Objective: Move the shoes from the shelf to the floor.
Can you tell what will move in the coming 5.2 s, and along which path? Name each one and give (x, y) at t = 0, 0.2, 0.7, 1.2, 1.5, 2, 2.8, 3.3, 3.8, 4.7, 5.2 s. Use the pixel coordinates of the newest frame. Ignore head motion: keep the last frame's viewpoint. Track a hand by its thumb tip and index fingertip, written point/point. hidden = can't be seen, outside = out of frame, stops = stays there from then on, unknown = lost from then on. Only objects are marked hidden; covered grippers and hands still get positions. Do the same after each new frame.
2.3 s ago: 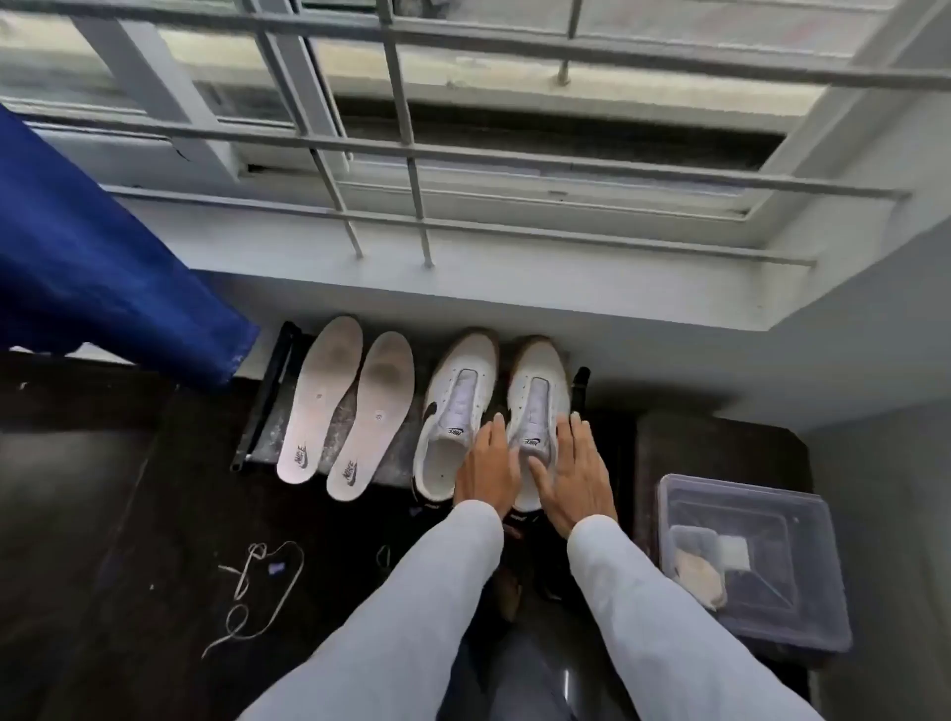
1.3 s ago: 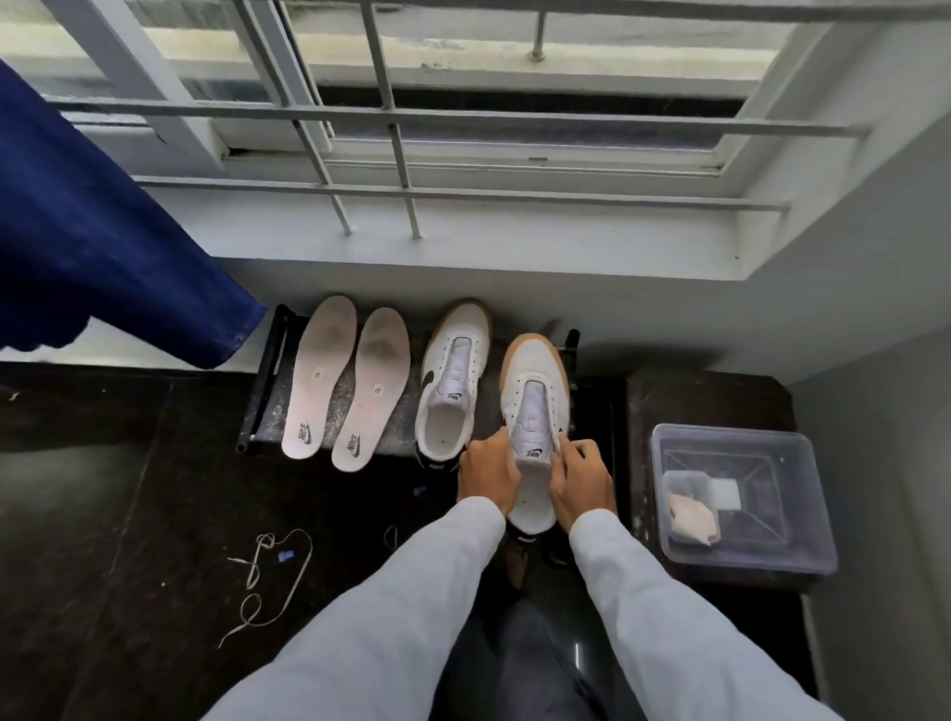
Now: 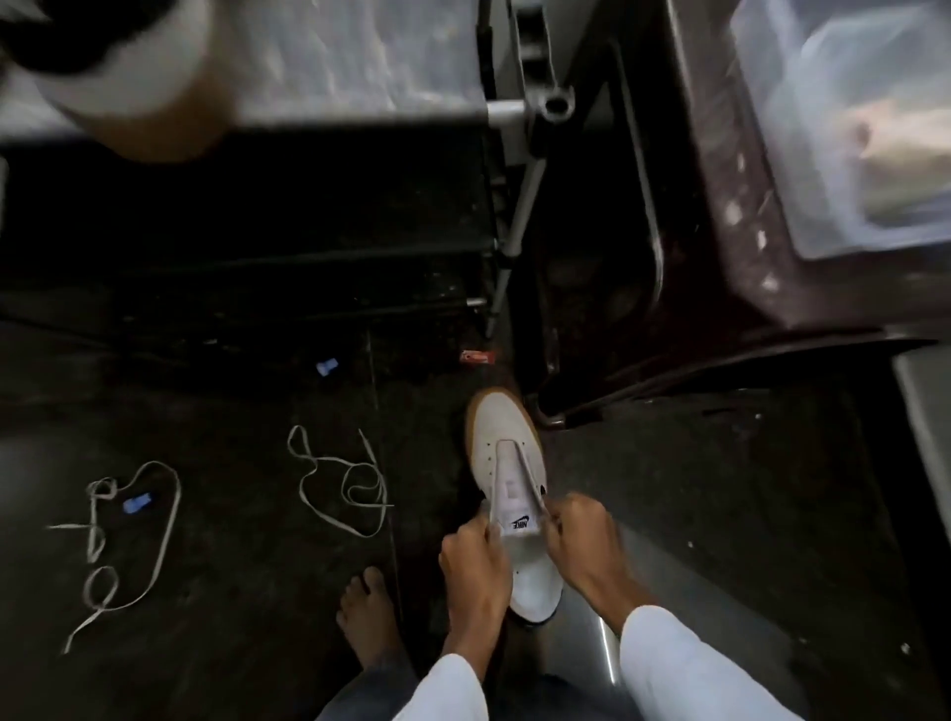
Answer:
white Nike sneaker: (511, 494) (507, 475) (501, 456) (498, 458) (479, 451) stops
white Nike sneaker: (126, 52) (126, 52) (126, 52) (126, 52) (126, 52) (126, 52) (126, 52) outside outside outside (395, 515)
left hand: (495, 517)/(503, 508) (491, 500)/(498, 491) (486, 475)/(490, 466) (485, 490)/(481, 467) (465, 538)/(447, 499) (71, 620)/(93, 448) outside outside outside outside (375, 526)/(378, 509)
right hand: (547, 513)/(553, 525) (541, 495)/(541, 506) (530, 468)/(527, 471) (518, 483)/(517, 472) (482, 523)/(498, 457) (133, 578)/(284, 404) outside outside outside outside/(178, 711) (435, 526)/(430, 520)

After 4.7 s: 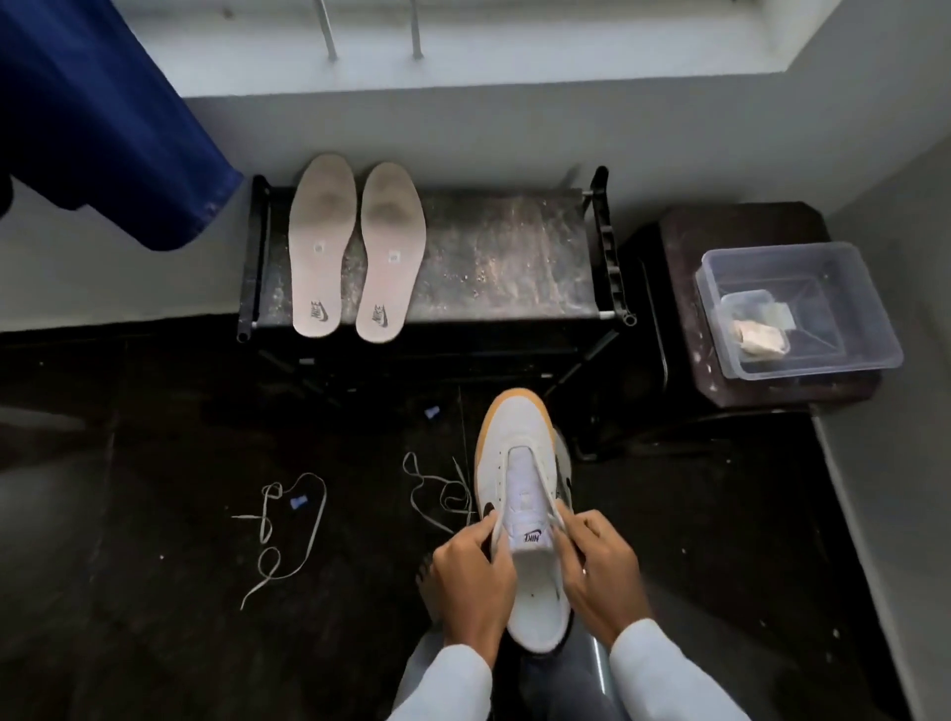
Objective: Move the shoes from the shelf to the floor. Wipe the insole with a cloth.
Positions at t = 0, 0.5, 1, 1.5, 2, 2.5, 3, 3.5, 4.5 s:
white Nike sneaker: (525, 513) (517, 501) (511, 488) (510, 485) (510, 484) (510, 496) stops
left hand: (509, 525)/(502, 506) (509, 503)/(507, 495) (504, 498)/(504, 490) (504, 493)/(504, 485) (506, 500)/(508, 491) (509, 497)/(496, 478) (512, 508)/(492, 474) (497, 505)/(467, 455) (676, 348)/(661, 313)
right hand: (553, 532)/(548, 504) (539, 506)/(534, 505) (532, 493)/(529, 490) (532, 490)/(528, 486) (534, 500)/(527, 494) (521, 505)/(529, 474) (520, 504)/(537, 474) (507, 505)/(532, 449) (713, 324)/(766, 294)

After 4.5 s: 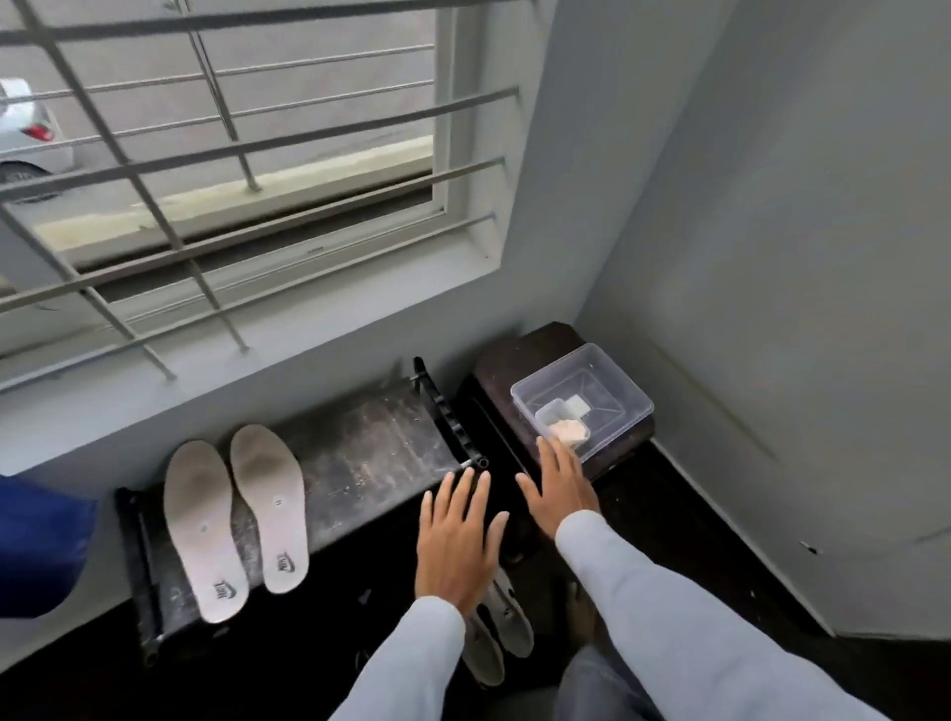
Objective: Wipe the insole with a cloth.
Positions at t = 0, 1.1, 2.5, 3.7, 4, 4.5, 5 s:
small peach cloth: (568, 433) (557, 406) (331, 647) (307, 539) (294, 528) (235, 577) (205, 491)
left hand: (501, 515)/(487, 486) (559, 446)/(544, 436) (254, 668)/(261, 651) (255, 519)/(268, 513) (257, 517)/(265, 510) (237, 538)/(242, 523) (221, 533)/(221, 506)
right hand: (522, 473)/(543, 436) (577, 410)/(569, 407) (325, 661)/(336, 643) (305, 548)/(307, 536) (290, 532)/(296, 525) (272, 578)/(237, 568) (223, 490)/(208, 480)

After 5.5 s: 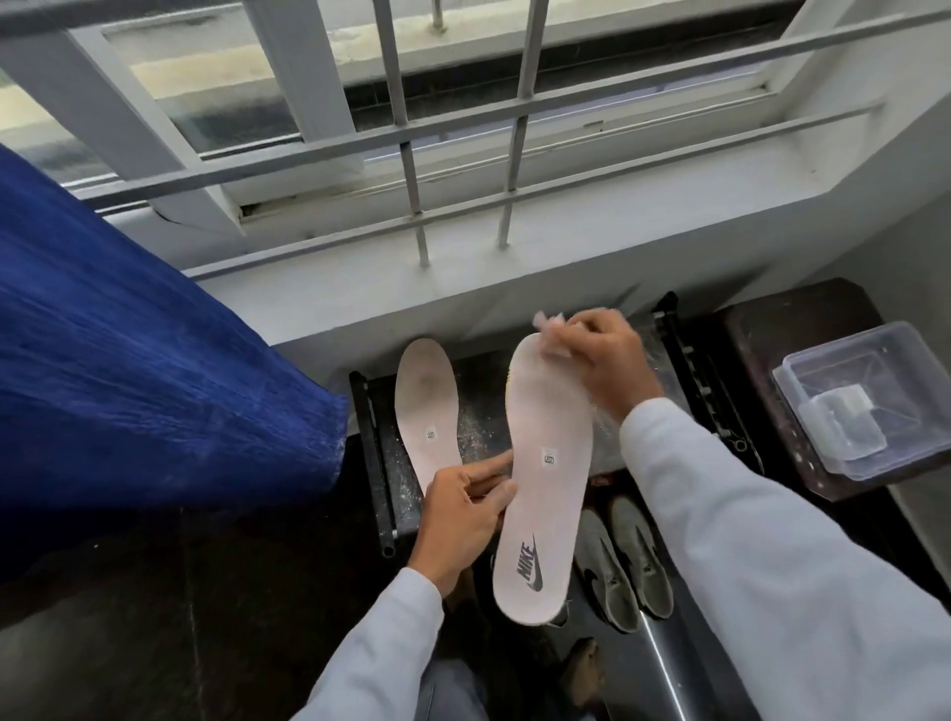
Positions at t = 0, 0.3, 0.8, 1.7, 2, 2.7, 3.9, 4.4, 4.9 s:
pale pink Nike insole: (545, 468) (536, 461) (549, 482) (523, 470) (531, 492) (544, 494) (539, 468) (529, 452) (519, 431)
small peach cloth: (551, 333) (519, 438) (598, 306) (507, 528) (544, 407) (568, 364) (574, 365) (522, 413) (522, 489)
left hand: (511, 488)/(513, 454) (507, 477)/(513, 443) (513, 498)/(521, 461) (489, 494)/(495, 457) (497, 504)/(505, 466) (509, 508)/(517, 468) (507, 483)/(511, 451) (503, 468)/(505, 431) (496, 457)/(491, 424)
right hand: (560, 337)/(555, 327) (549, 443)/(529, 421) (613, 306)/(614, 283) (548, 529)/(509, 502) (562, 417)/(543, 392) (590, 368)/(566, 349) (605, 346)/(590, 323) (537, 418)/(524, 407) (540, 484)/(516, 467)

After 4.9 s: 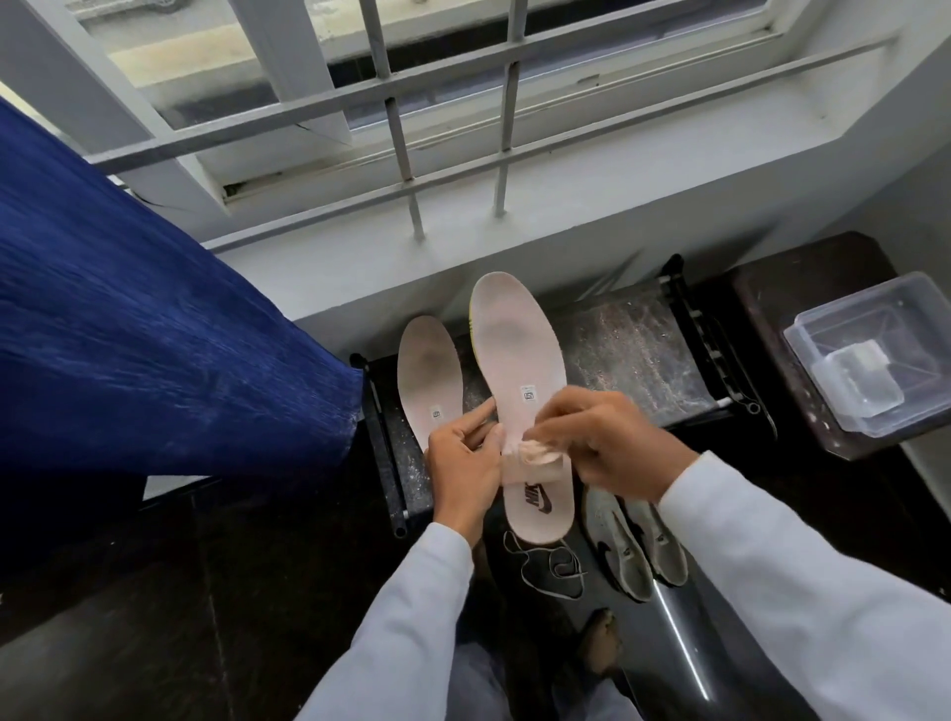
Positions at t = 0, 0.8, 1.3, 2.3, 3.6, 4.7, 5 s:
pale pink Nike insole: (526, 401) (509, 397) stops
pale pink Nike insole: (432, 407) (432, 407) (432, 407) (433, 408) (584, 445) (586, 455) (584, 461)
small peach cloth: (532, 459) (591, 387) (583, 399) (536, 407) (617, 298) (595, 414) (649, 294)
left hand: (504, 430)/(497, 396) (498, 421)/(495, 393) (489, 414)/(479, 403) (409, 432)/(414, 424) (540, 449)/(552, 420) (542, 456)/(557, 421) (540, 462)/(547, 425)
right hand: (551, 454)/(525, 437) (603, 396)/(598, 386) (590, 405)/(584, 392) (541, 406)/(534, 394) (649, 288)/(632, 272) (624, 414)/(593, 398) (665, 293)/(651, 278)

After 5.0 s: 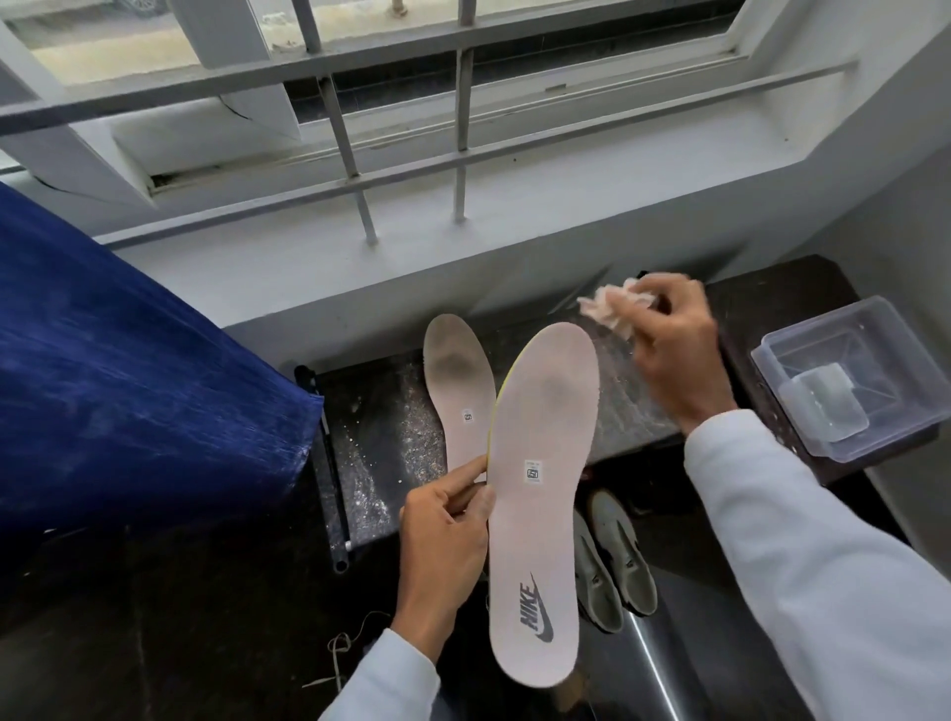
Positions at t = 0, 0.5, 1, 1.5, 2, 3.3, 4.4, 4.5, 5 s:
pale pink Nike insole: (536, 491) (543, 504) (513, 481) (408, 396) (415, 407) (367, 433) (377, 430) stops
small peach cloth: (612, 306) (575, 399) (502, 405) (494, 548) (436, 383) (515, 315) (576, 447) (565, 447) (685, 509)
left hand: (491, 490)/(500, 448) (494, 500)/(507, 460) (467, 491)/(480, 454) (374, 427)/(364, 396) (377, 437)/(365, 405) (337, 460)/(321, 433) (378, 462)/(378, 445) (427, 476)/(431, 459) (665, 525)/(663, 507)
right hand: (628, 306)/(614, 289) (589, 394)/(567, 388) (530, 413)/(502, 385) (520, 544)/(478, 540) (452, 380)/(433, 371) (546, 321)/(530, 291) (581, 452)/(579, 434) (573, 459)/(567, 437) (694, 525)/(682, 506)

